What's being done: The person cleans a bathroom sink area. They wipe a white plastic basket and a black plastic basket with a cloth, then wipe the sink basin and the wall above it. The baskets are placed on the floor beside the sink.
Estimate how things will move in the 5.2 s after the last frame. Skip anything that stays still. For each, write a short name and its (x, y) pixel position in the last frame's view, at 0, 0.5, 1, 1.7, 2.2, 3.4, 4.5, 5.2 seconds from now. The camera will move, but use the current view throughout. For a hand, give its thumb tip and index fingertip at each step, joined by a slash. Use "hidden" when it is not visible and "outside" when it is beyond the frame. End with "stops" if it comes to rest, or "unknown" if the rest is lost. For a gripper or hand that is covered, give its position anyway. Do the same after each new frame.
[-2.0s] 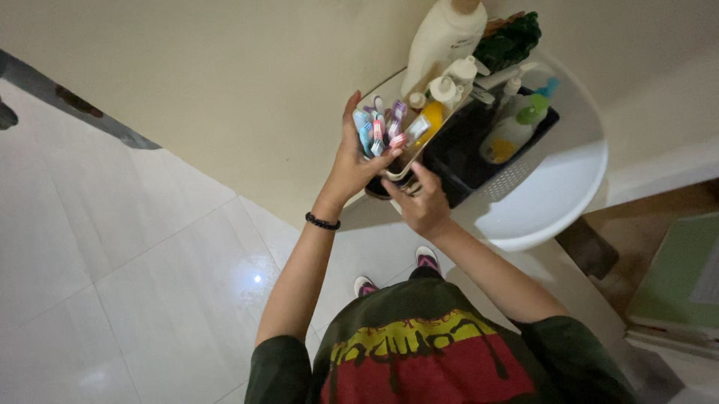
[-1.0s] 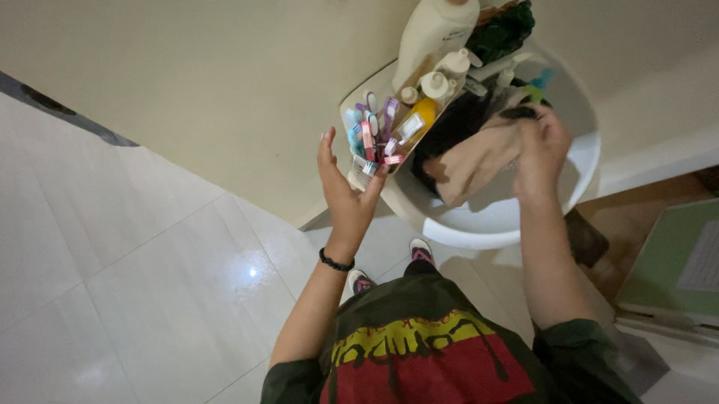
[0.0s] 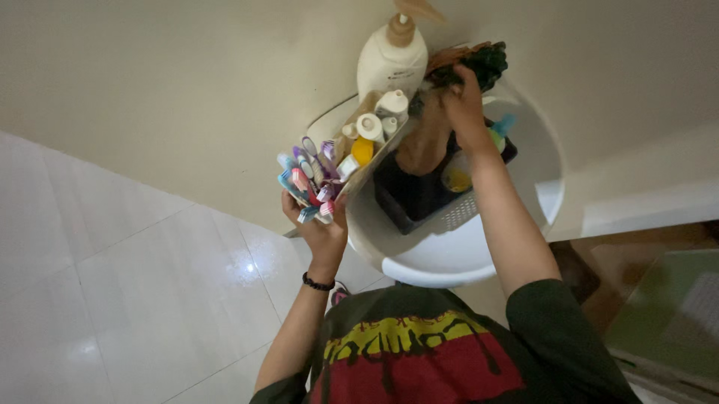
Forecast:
white plastic basket of toothbrushes and tubes: (353, 154) (353, 154) (352, 152) (361, 157) (361, 163) (371, 161) (368, 160) (347, 154)
brown cloth: (427, 135) (424, 166) (419, 157) (432, 167) (433, 168) (424, 166) (367, 209) (364, 191)
left hand: (345, 199)/(292, 186) (345, 197)/(290, 185) (345, 198)/(290, 185) (353, 201)/(298, 184) (351, 207)/(296, 188) (355, 199)/(311, 171) (355, 198)/(327, 171) (345, 192)/(312, 173)
right hand: (448, 95)/(452, 68) (445, 157)/(440, 150) (431, 160)/(426, 151) (454, 160)/(444, 155) (430, 156)/(430, 157) (411, 168)/(435, 141) (368, 223)/(365, 198) (357, 204)/(367, 177)

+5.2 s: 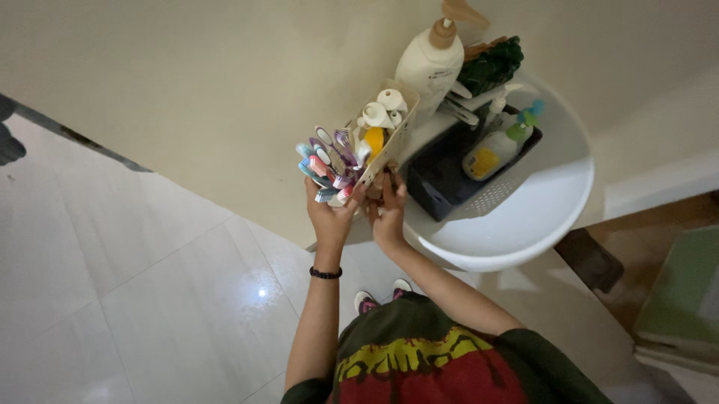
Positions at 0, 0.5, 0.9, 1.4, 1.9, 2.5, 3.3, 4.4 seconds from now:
white plastic basket of toothbrushes and tubes: (364, 147) (364, 145) (372, 129) (380, 140) (420, 150) (420, 150) (457, 141) (454, 133)
brown cloth: (380, 185) (392, 142) (397, 156) (415, 170) (452, 231) (398, 239) (418, 143) (416, 111)
left hand: (363, 186)/(329, 167) (372, 193)/(331, 165) (356, 191)/(335, 165) (372, 208)/(343, 172) (392, 251)/(387, 238) (384, 241)/(409, 235) (424, 152)/(416, 133) (417, 115)/(411, 94)
right hand: (372, 198)/(383, 171) (393, 160)/(400, 126) (388, 181)/(392, 155) (405, 188)/(414, 165) (450, 255)/(445, 250) (401, 258)/(406, 251) (445, 206)/(449, 187) (428, 175)/(483, 160)

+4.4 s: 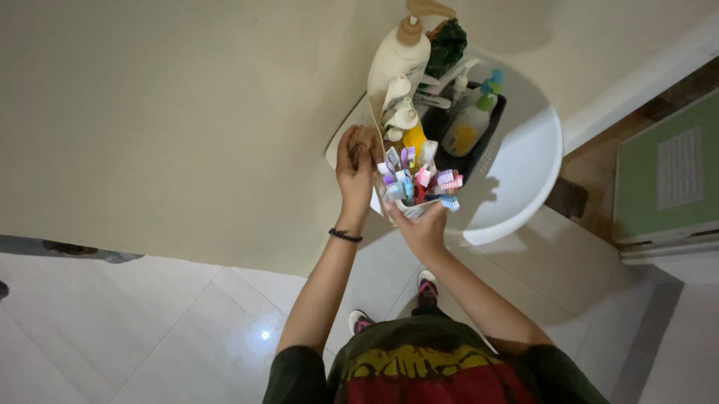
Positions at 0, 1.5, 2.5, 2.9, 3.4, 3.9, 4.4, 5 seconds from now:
white plastic basket of toothbrushes and tubes: (404, 157) (407, 150) (398, 168) (397, 168) (395, 172) (396, 170) (391, 174) (361, 198)
brown cloth: (362, 144) (400, 141) (329, 155) (340, 185) (328, 174) (384, 221) (378, 232) (272, 225)
left hand: (364, 148)/(354, 128) (408, 161)/(415, 143) (332, 160)/(333, 144) (347, 200)/(346, 184) (334, 183)/(332, 165) (395, 234)/(389, 218) (378, 241)/(373, 229) (260, 213)/(252, 202)
right hand: (389, 203)/(438, 178) (430, 198)/(452, 176) (425, 203)/(447, 184) (426, 204)/(451, 180) (423, 208)/(442, 185) (420, 209)/(442, 185) (419, 206)/(441, 182) (399, 211)/(420, 178)

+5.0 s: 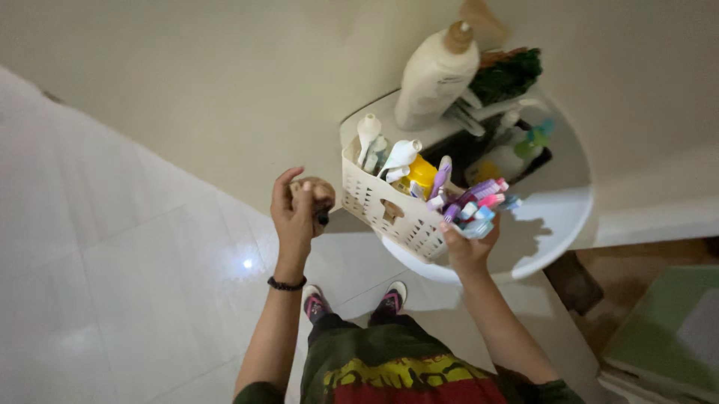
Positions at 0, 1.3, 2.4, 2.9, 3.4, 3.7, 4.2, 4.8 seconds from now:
white plastic basket of toothbrushes and tubes: (404, 196) (339, 251) (346, 183) (320, 180) (323, 187) stops
brown cloth: (316, 200) hidden (270, 222) (283, 217) (289, 210) (290, 208) (297, 174) (393, 138)
left hand: (307, 185)/(302, 171) (300, 251)/(311, 245) (272, 223)/(268, 208) (284, 205)/(274, 179) (286, 201)/(277, 185) (285, 197)/(282, 187) (293, 162)/(287, 156) (386, 113)/(387, 107)
right hand: (444, 223)/(474, 196) (332, 227)/(334, 228) (319, 159)/(319, 164) (281, 151)/(283, 153) (307, 150)/(312, 143) (326, 162)/(325, 150) (334, 182)/(325, 167) (403, 135)/(398, 126)

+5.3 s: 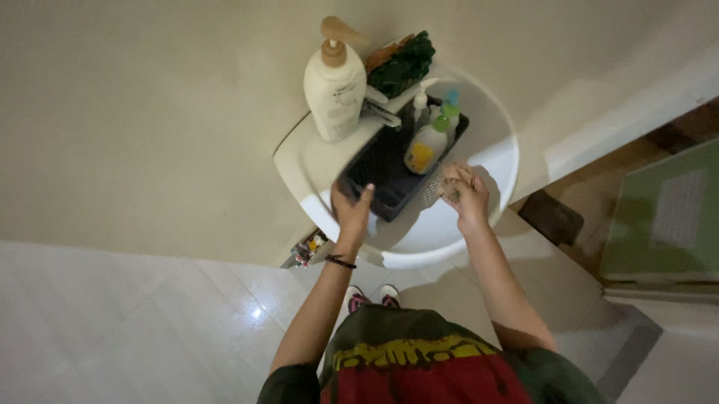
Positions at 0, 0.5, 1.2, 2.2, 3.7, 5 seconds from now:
brown cloth: (453, 184) (458, 158) (482, 142) (499, 124) (461, 153) (429, 182)
black plastic basket with pump bottles: (402, 157) (414, 148) (422, 156) (421, 155) (360, 148) (346, 134)
left hand: (369, 184)/(337, 175) (388, 190)/(351, 165) (388, 187)/(352, 165) (380, 191)/(352, 166) (399, 195)/(358, 190) (365, 218)/(346, 198)
right hand: (455, 182)/(456, 169) (463, 143)/(455, 134) (473, 153)/(477, 139) (523, 96)/(494, 124) (458, 145)/(440, 136) (420, 157)/(411, 147)

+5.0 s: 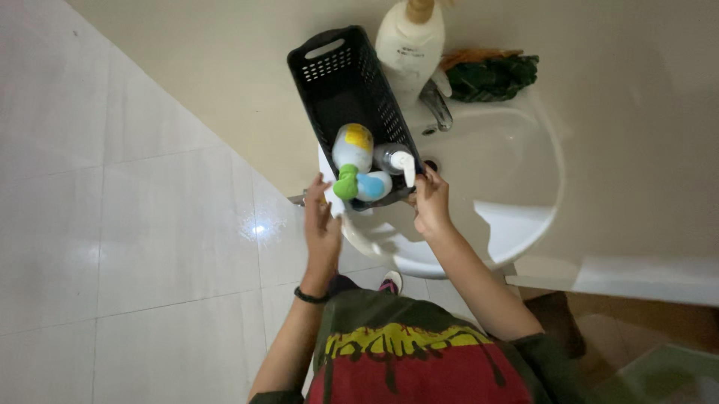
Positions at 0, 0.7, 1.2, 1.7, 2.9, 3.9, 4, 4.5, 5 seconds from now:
brown cloth: (413, 199) (408, 213) (441, 200) (435, 150) (435, 209) (427, 155) (426, 144) (420, 169) (429, 176)
black plastic basket with pump bottles: (354, 121) (367, 125) (385, 135) (383, 140) (391, 141) (384, 148) (380, 153) (374, 147) (390, 139)
left hand: (338, 208)/(327, 180) (351, 206)/(333, 166) (343, 199)/(335, 162) (339, 201)/(332, 162) (360, 215)/(341, 167) (342, 216)/(335, 173) (334, 218)/(331, 174) (303, 172)/(307, 128) (369, 216)/(323, 181)
right hand: (414, 171)/(409, 158) (413, 202)/(412, 178) (443, 207)/(457, 173) (426, 156)/(446, 131) (445, 190)/(433, 164) (428, 160)/(434, 129) (424, 145)/(433, 119) (420, 138)/(440, 116) (438, 143)/(445, 146)

